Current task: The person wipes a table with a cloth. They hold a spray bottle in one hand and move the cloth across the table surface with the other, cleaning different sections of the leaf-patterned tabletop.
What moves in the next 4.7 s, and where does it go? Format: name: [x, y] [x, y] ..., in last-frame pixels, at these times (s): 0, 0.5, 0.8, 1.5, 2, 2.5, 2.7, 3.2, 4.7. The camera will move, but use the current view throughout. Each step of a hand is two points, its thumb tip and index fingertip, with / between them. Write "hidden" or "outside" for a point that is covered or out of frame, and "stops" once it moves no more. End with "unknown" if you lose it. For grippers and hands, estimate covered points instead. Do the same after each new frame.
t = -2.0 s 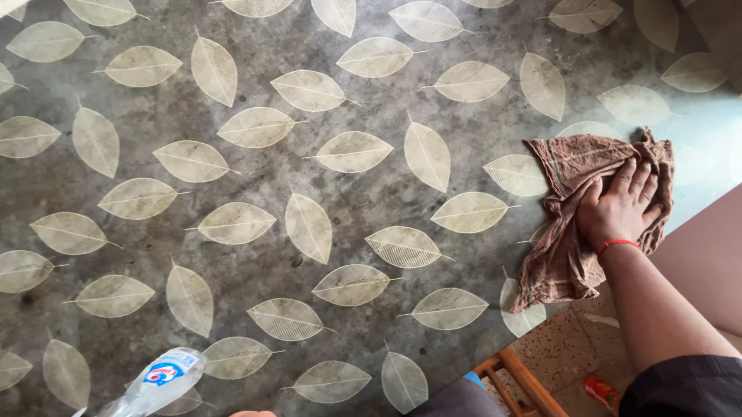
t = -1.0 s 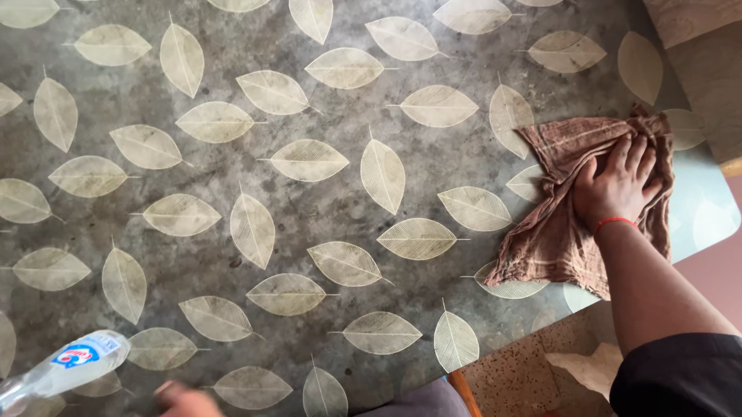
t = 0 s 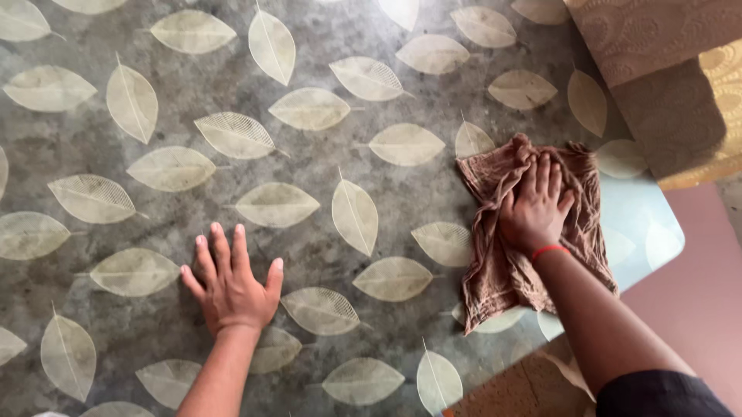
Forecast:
brown cleaning cloth: [533, 226] [534, 161] [536, 164] [427, 46] [493, 87] [405, 56] [436, 125] [407, 16] [415, 49]
left hand: [278, 264]/[236, 227] [274, 252]/[234, 219] [307, 144]/[269, 114] [320, 134]/[276, 98] [308, 134]/[273, 99] stops
right hand: [506, 190]/[536, 158] [518, 128]/[543, 95] [504, 183]/[518, 142] [373, 50]/[385, 10] [471, 78]/[478, 39] [366, 98]/[372, 49] [427, 152]/[423, 105] [369, 45]/[384, 2] [383, 75]/[383, 55]

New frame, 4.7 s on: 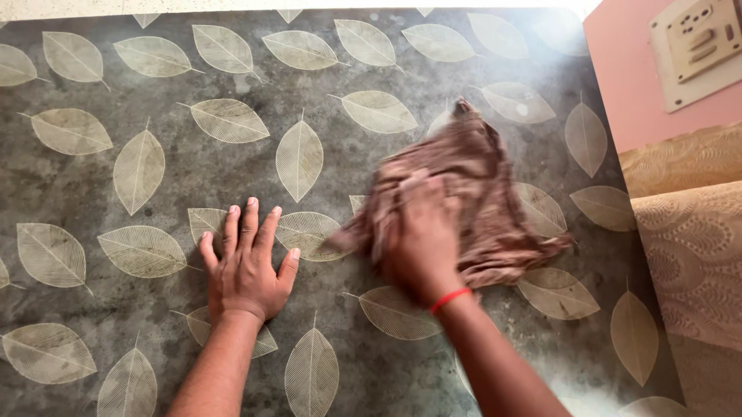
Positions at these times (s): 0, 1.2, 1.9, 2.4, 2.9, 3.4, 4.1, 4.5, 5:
brown cleaning cloth: [450, 206] [500, 228] [528, 244] [411, 304] [472, 203] [552, 252] [535, 273] [434, 233] [552, 246]
right hand: [405, 221]/[414, 199] [483, 230]/[498, 196] [498, 236]/[539, 207] [380, 318]/[412, 264] [435, 193]/[478, 165] [529, 249]/[536, 240] [523, 268]/[528, 248] [420, 232]/[427, 221] [530, 236]/[540, 214]

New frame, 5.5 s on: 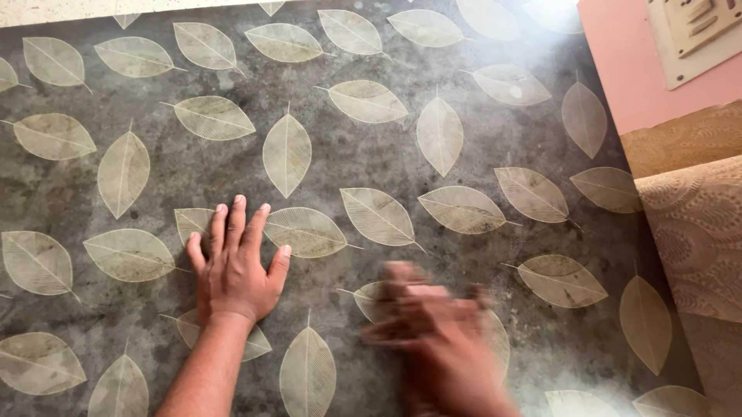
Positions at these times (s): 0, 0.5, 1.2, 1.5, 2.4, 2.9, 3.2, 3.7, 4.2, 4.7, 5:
brown cleaning cloth: [427, 324] [450, 209] [488, 201] [381, 317] [442, 317] [414, 243] [419, 354] [423, 266] [520, 353] outside [493, 383]
left hand: [285, 248]/[263, 205] [286, 251]/[264, 208] [287, 253]/[265, 210] [285, 251]/[263, 208] [289, 250]/[266, 207] [285, 251]/[262, 208] [284, 250]/[260, 206] [287, 255]/[261, 210] [290, 262]/[273, 226] outside outside
right hand: [426, 339]/[414, 307] [429, 204]/[439, 194] [455, 185]/[484, 158] [357, 337]/[372, 289] [429, 331]/[425, 295] [390, 239]/[406, 209] [395, 373]/[400, 323] [397, 260]/[420, 227] [502, 345]/[514, 308] outside [472, 374]/[480, 339]

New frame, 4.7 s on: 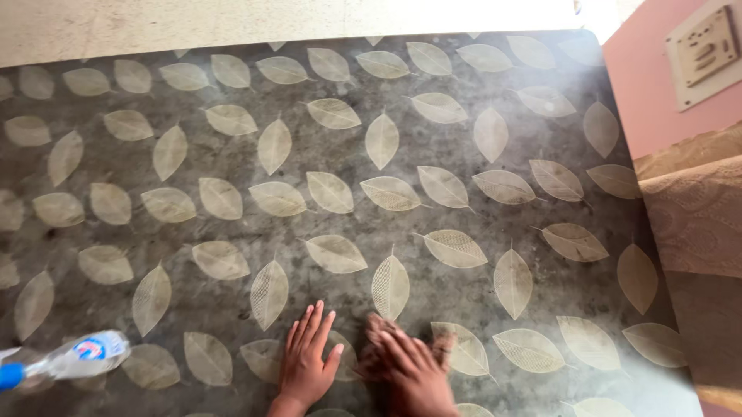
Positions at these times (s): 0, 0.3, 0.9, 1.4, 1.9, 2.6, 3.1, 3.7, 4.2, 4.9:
brown cleaning cloth: [401, 357] [524, 312] [391, 413] [333, 390] [415, 362] [449, 353] [343, 369] [424, 346] [298, 385] [299, 376]
clear spray bottle with blue nozzle: [67, 359] [67, 359] [67, 359] [67, 359] [67, 359] [67, 359] [77, 352] outside [92, 397] [114, 382]
left hand: [338, 344]/[330, 312] [283, 374]/[267, 344] [289, 396]/[284, 396] [266, 403]/[263, 394] [252, 397]/[249, 391] outside/[108, 405] [83, 350]/[75, 324] outside [96, 393]/[76, 378] [130, 380]/[109, 362]
right hand: [396, 367]/[390, 342] [508, 305]/[515, 281] [385, 416]/[375, 380] [320, 387]/[326, 349] [397, 350]/[418, 321] [434, 341]/[451, 315] [336, 372]/[329, 344] [410, 341]/[423, 311] [298, 397]/[291, 355] [299, 398]/[283, 355]

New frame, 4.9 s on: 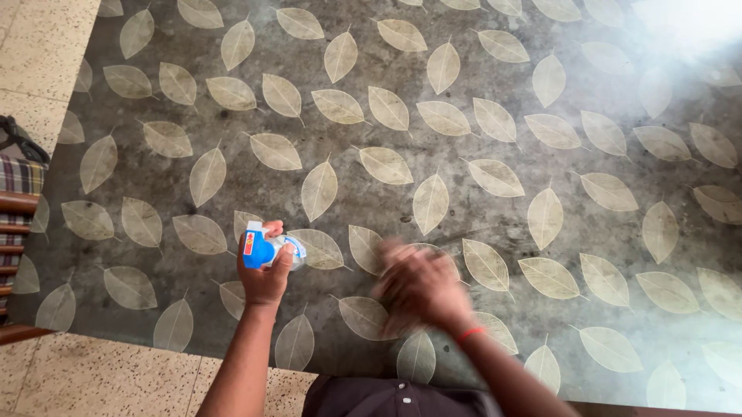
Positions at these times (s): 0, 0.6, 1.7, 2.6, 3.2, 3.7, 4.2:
brown cleaning cloth: [412, 284] [390, 304] [515, 247] [596, 288] [479, 265] [451, 262] [572, 257]
left hand: [290, 249]/[273, 230] [304, 259]/[276, 228] [307, 264]/[286, 228] [316, 259]/[293, 228] [318, 260]/[296, 229] stops
right hand: [408, 303]/[399, 263] [379, 323]/[383, 293] [503, 263]/[505, 226] [573, 294]/[581, 276] [460, 296]/[467, 247] [443, 292]/[442, 249] [559, 265]/[578, 238]

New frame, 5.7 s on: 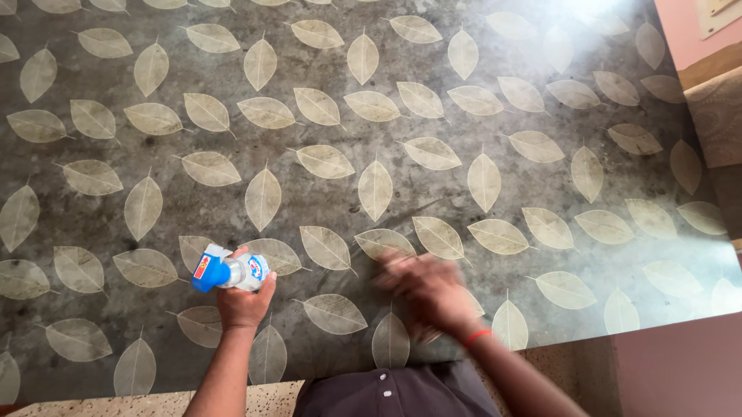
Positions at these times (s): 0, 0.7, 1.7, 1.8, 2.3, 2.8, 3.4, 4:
brown cleaning cloth: [417, 287] [387, 301] [495, 255] [532, 252] [395, 302] [515, 259] [561, 254] [448, 272]
right hand: [420, 312]/[403, 283] [389, 314]/[378, 278] [483, 274]/[494, 235] [524, 262]/[535, 231] [399, 324]/[388, 287] [505, 263]/[515, 236] [551, 256]/[560, 237] [446, 291]/[440, 261]

